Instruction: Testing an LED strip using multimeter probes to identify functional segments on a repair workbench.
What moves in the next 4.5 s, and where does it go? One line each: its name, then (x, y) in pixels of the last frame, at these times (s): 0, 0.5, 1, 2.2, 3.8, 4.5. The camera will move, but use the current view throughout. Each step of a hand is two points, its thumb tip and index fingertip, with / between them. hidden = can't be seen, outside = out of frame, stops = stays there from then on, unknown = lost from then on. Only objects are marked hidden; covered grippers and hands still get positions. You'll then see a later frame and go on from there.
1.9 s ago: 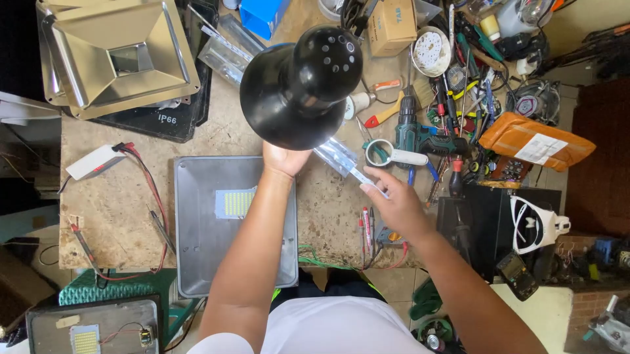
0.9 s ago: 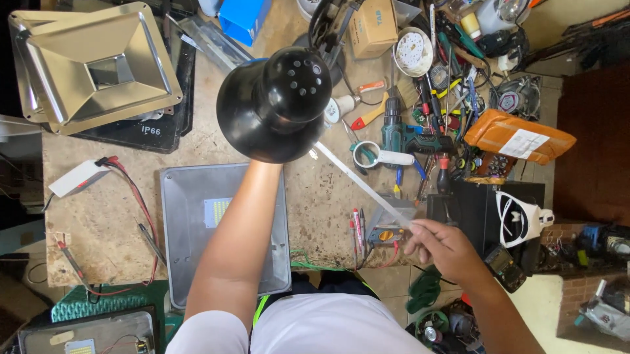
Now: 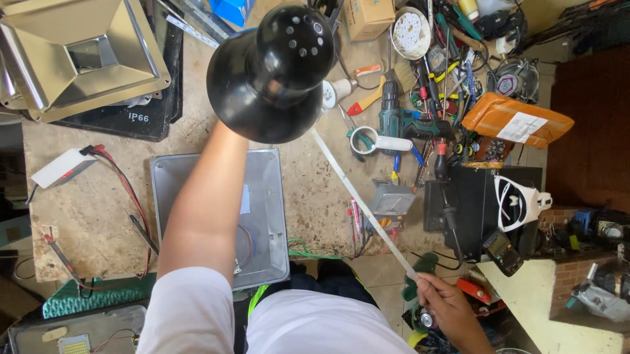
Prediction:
long white LED strip: (366, 210) (307, 185) (295, 181) (299, 175) (299, 175) (297, 192)
clear plastic packet of LED strips: (212, 25) (294, 111) stops
black office chair: hidden outside outside (269, 327) stops
left hand: (244, 98)/(249, 94) (215, 288)/(211, 279) outside unknown
right hand: (422, 282)/(410, 277) (343, 246)/(339, 236) (319, 267)/(321, 241) (358, 289)/(358, 269) (337, 289)/(338, 279) (306, 275)/(306, 256)

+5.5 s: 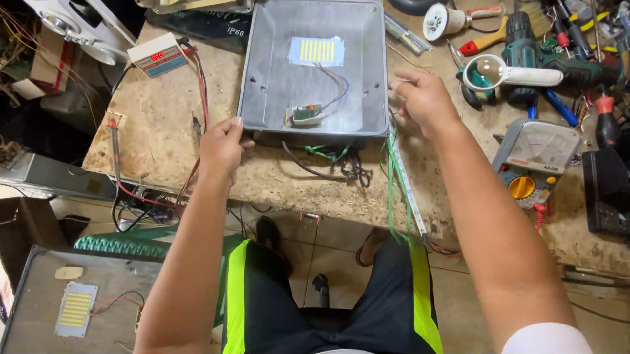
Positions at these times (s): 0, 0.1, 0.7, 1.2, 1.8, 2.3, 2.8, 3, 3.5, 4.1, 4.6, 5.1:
long white LED strip: (400, 165) (400, 165) (432, 154) (493, 140) (342, 177) (333, 157) (328, 163) (333, 161) stops
light gray floodlight housing: (315, 67) (317, 66) (326, 63) (325, 56) (313, 53) stops
red-tipped test probe: (115, 148) (115, 148) (115, 148) (115, 148) (115, 148) (119, 149) (111, 143) (71, 154) (47, 252) (273, 199) (283, 192) (288, 188)
black-tipped test probe: (196, 133) (196, 133) (196, 133) (196, 133) (196, 133) (196, 133) (196, 133) (196, 133) (205, 163) (380, 187) (369, 183) (367, 184)
left hand: (237, 121)/(238, 118) (237, 117)/(239, 114) (326, 161)/(309, 130) (325, 144)/(311, 119) (307, 228)/(294, 220) (125, 169)/(100, 165) (107, 151)/(105, 150) (75, 168)/(73, 170) (62, 255)/(61, 244) (282, 193)/(276, 175) (300, 172)/(296, 170) (307, 168)/(302, 169)
right hand: (394, 85)/(397, 73) (400, 98)/(404, 83) (435, 182)/(439, 166) (509, 236)/(513, 219) (398, 212)/(395, 199) (368, 173)/(367, 159) (308, 165)/(308, 158) (228, 158)/(214, 152) (213, 190)/(199, 186) (367, 177)/(373, 175) (352, 169)/(354, 163) (348, 170)/(350, 167)

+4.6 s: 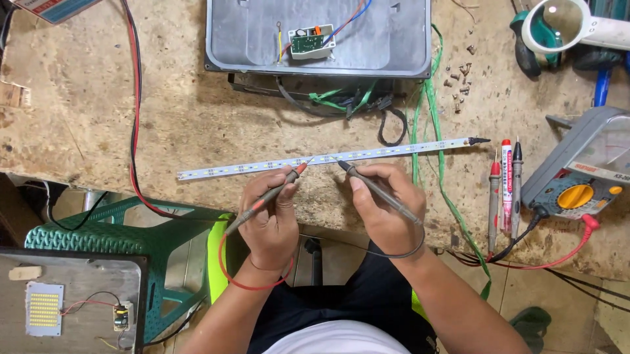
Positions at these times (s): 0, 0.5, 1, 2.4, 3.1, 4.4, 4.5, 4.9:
black-tipped test probe: (379, 192) (376, 192) (375, 191) (373, 186) (373, 184) (365, 190) stops
left hand: (287, 184)/(282, 182) (297, 179)/(290, 179) (301, 179)/(295, 178) (300, 182)/(294, 179) (303, 180)/(297, 180) (294, 179)/(290, 180) stops
right hand: (359, 177)/(362, 167) (353, 178)/(355, 172) (354, 176)/(354, 170) (347, 179)/(348, 172) (346, 181)/(348, 172) (339, 186)/(341, 178) stops

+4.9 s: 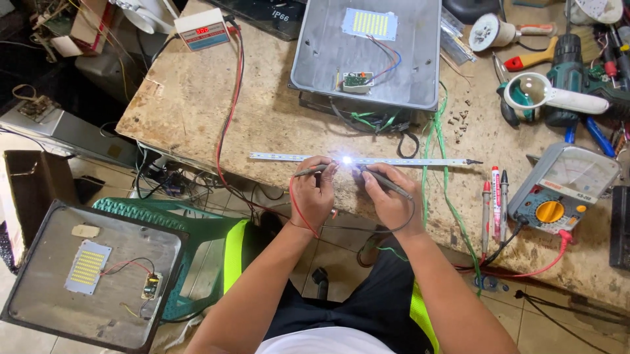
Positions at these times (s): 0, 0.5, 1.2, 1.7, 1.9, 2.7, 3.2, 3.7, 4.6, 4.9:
left hand: (335, 164)/(331, 165) (335, 164)/(331, 166) (336, 165)/(331, 166) (337, 165)/(332, 165) (337, 166)/(332, 166) (336, 165)/(332, 165) (337, 165)/(332, 165) (336, 165)/(332, 166) (326, 164)/(325, 164) (321, 164)/(321, 163)

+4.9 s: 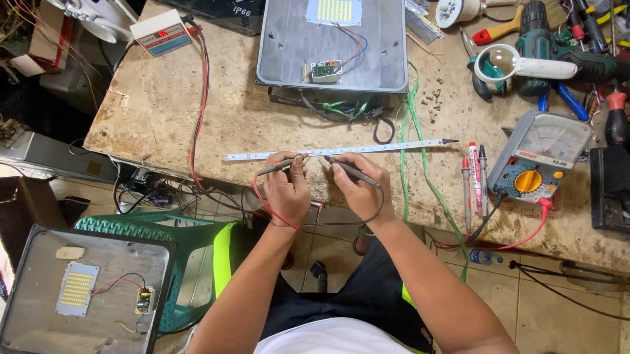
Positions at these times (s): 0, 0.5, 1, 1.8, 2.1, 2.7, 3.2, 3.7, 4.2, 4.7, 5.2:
left hand: (296, 158)/(296, 158) (300, 156)/(299, 158) (300, 155)/(299, 157) (301, 155)/(299, 157) (302, 156)/(299, 157) (283, 157)/(282, 158) (288, 156)/(288, 157) (289, 156)/(288, 158) (291, 157)/(288, 159) stops

